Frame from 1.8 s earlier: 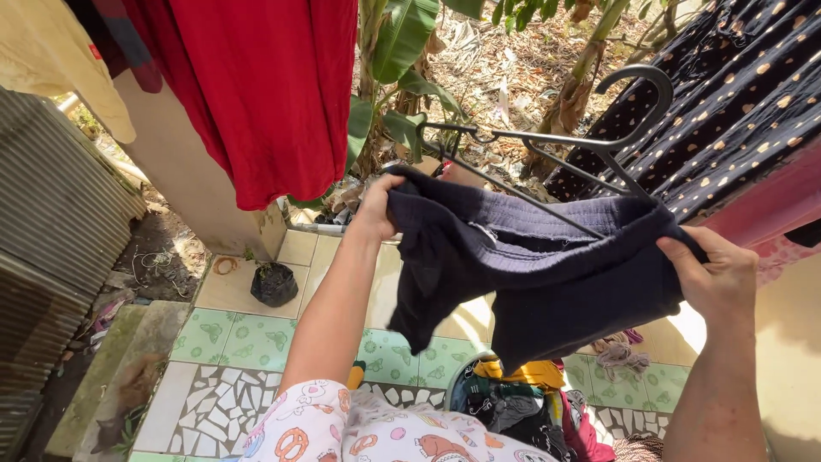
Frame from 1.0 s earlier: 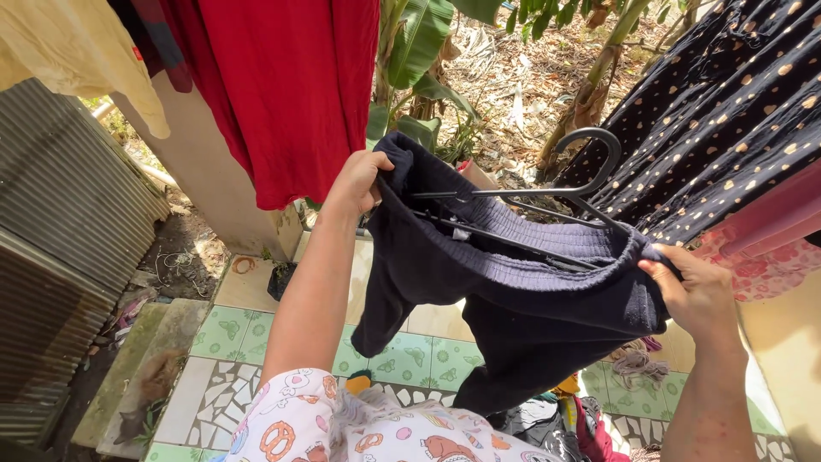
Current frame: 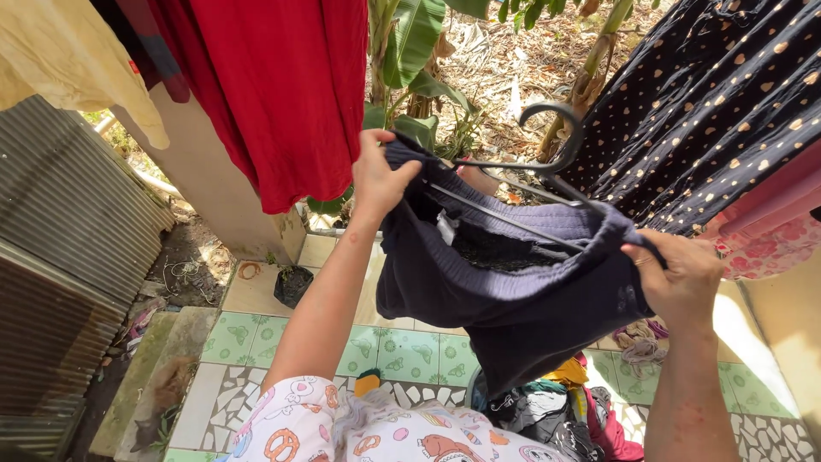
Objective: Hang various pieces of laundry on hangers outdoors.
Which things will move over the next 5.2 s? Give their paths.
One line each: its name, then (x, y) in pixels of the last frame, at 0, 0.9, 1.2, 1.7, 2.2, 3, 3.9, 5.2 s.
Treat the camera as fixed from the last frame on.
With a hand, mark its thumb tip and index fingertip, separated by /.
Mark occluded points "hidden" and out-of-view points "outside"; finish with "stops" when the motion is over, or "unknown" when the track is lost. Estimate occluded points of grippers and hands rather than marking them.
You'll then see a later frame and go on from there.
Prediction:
navy sweatpants: (507, 282) (488, 285) (493, 285) (504, 287) (510, 283) (510, 285) (450, 272) (427, 272)
black plastic hanger: (532, 173) (504, 205) (508, 192) (506, 184) (543, 174) (546, 172) (476, 184) (475, 173)
left hand: (414, 162)/(385, 134) (406, 146)/(399, 142) (418, 186)/(439, 182) (434, 181)/(435, 175) (443, 186)/(439, 171) (457, 191)/(450, 151) (512, 177)/(491, 179) (516, 164)/(493, 161)
right hand: (628, 243)/(638, 235) (603, 256)/(608, 242) (614, 236)/(624, 227) (608, 233)/(613, 223) (640, 228)/(645, 226) (642, 232)/(648, 231) (560, 217)/(562, 206) (552, 216)/(560, 183)

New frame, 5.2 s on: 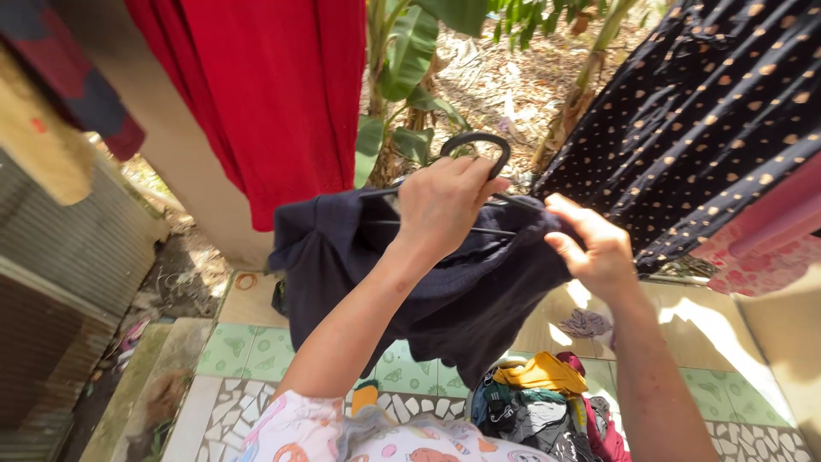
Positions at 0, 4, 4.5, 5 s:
navy sweatpants: (423, 289) outside outside (14, 110)
left hand: (509, 181)/(486, 178) (9, 169)/outside (153, 264)/(137, 259) (200, 307)/(184, 288)

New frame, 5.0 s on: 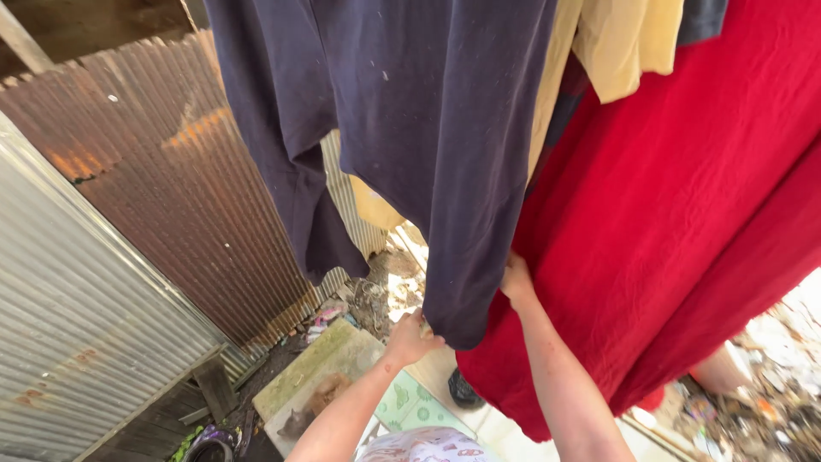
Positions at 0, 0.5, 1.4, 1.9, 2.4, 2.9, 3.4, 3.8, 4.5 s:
navy sweatpants: (410, 128) (474, 151) hidden hidden hidden hidden hidden hidden hidden
left hand: (439, 340)/(432, 313) (473, 396)/(464, 398) outside outside outside outside outside outside outside
right hand: (487, 257)/(488, 249) (492, 380)/(487, 372) outside outside outside outside outside outside outside

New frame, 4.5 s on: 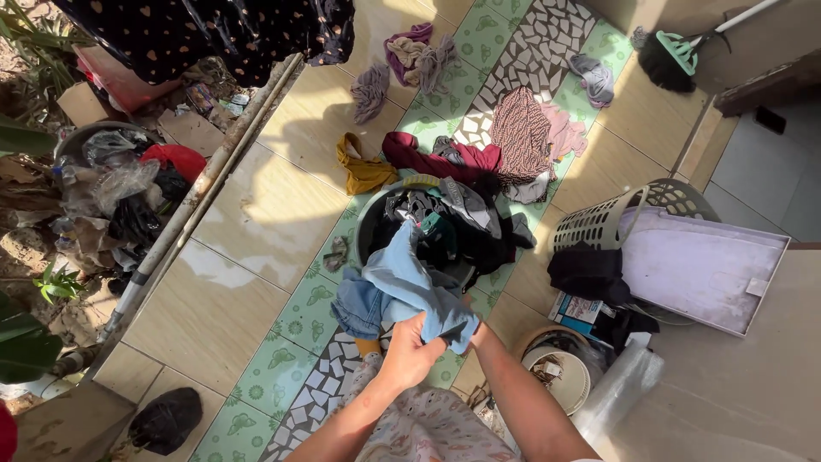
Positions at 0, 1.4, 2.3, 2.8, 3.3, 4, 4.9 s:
blue jeans: (404, 289) (490, 358) (377, 301) (463, 288) (371, 255) (393, 181) (496, 160)
left hand: (441, 340)/(448, 332) (433, 211)/(446, 104) (433, 93)/(441, 108) (489, 312)/(460, 150) (492, 66)/(481, 27) (241, 106)/(246, 94) (355, 22)/(376, 30)
right hand: (455, 284)/(433, 285) (769, 272)/(708, 269) (473, 243)/(473, 227) (621, 13)/(584, 11) (565, 91)/outside outside unknown

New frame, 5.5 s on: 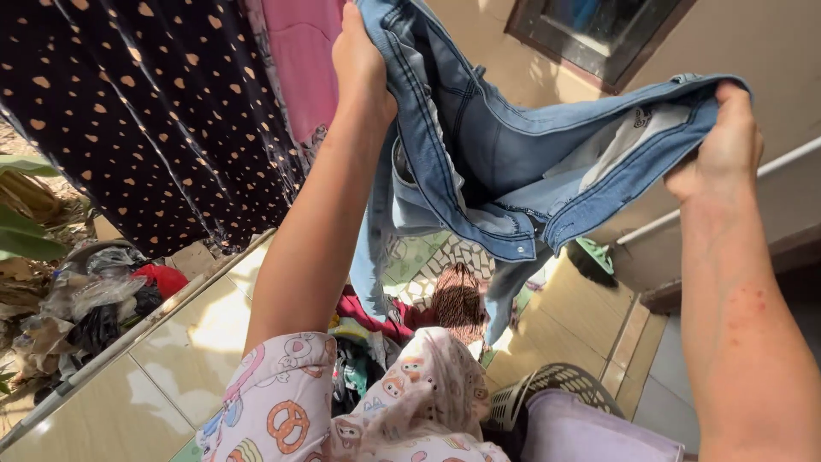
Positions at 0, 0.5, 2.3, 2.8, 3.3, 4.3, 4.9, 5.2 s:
blue jeans: (500, 180) (409, 174) (314, 142) (320, 112) (294, 236) outside hidden hidden
left hand: (346, 0)/(384, 9) (341, 26)/(324, 2) (273, 57)/(249, 51) (200, 63)/(170, 69) (129, 243)/(96, 225) unknown
right hand: (730, 75)/(698, 71) (547, 26)/(523, 36) unknown

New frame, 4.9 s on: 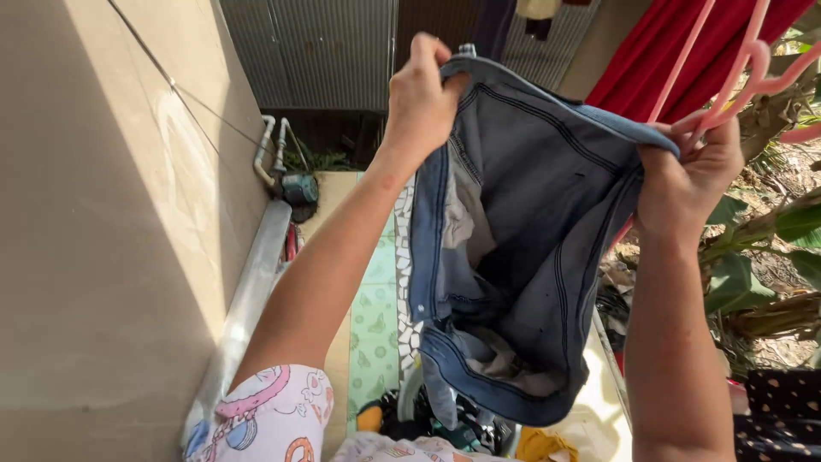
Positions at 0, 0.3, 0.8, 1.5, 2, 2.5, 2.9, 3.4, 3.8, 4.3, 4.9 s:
blue jeans: (520, 244) (487, 106) (454, 69) (477, 99) (504, 68) (457, 75) (464, 62) (470, 72) (464, 72) outside outside
pink plastic hanger: (718, 96) outside outside outside outside (608, 24) (597, 24) (574, 11) (573, 18) outside outside
left hand: (460, 66)/(447, 65) (426, 32)/(418, 18) (431, 1)/outside (484, 84)/(500, 72) outside outside outside outside outside (465, 133)/(449, 96) (465, 81)/(476, 54)
right hand: (648, 130)/(678, 124) (649, 2)/outside outside (557, 1)/outside (590, 12)/outside (634, 15)/(631, 16) (616, 24)/(614, 23) (583, 11)/(582, 9) (597, 16)/(596, 18) outside outside

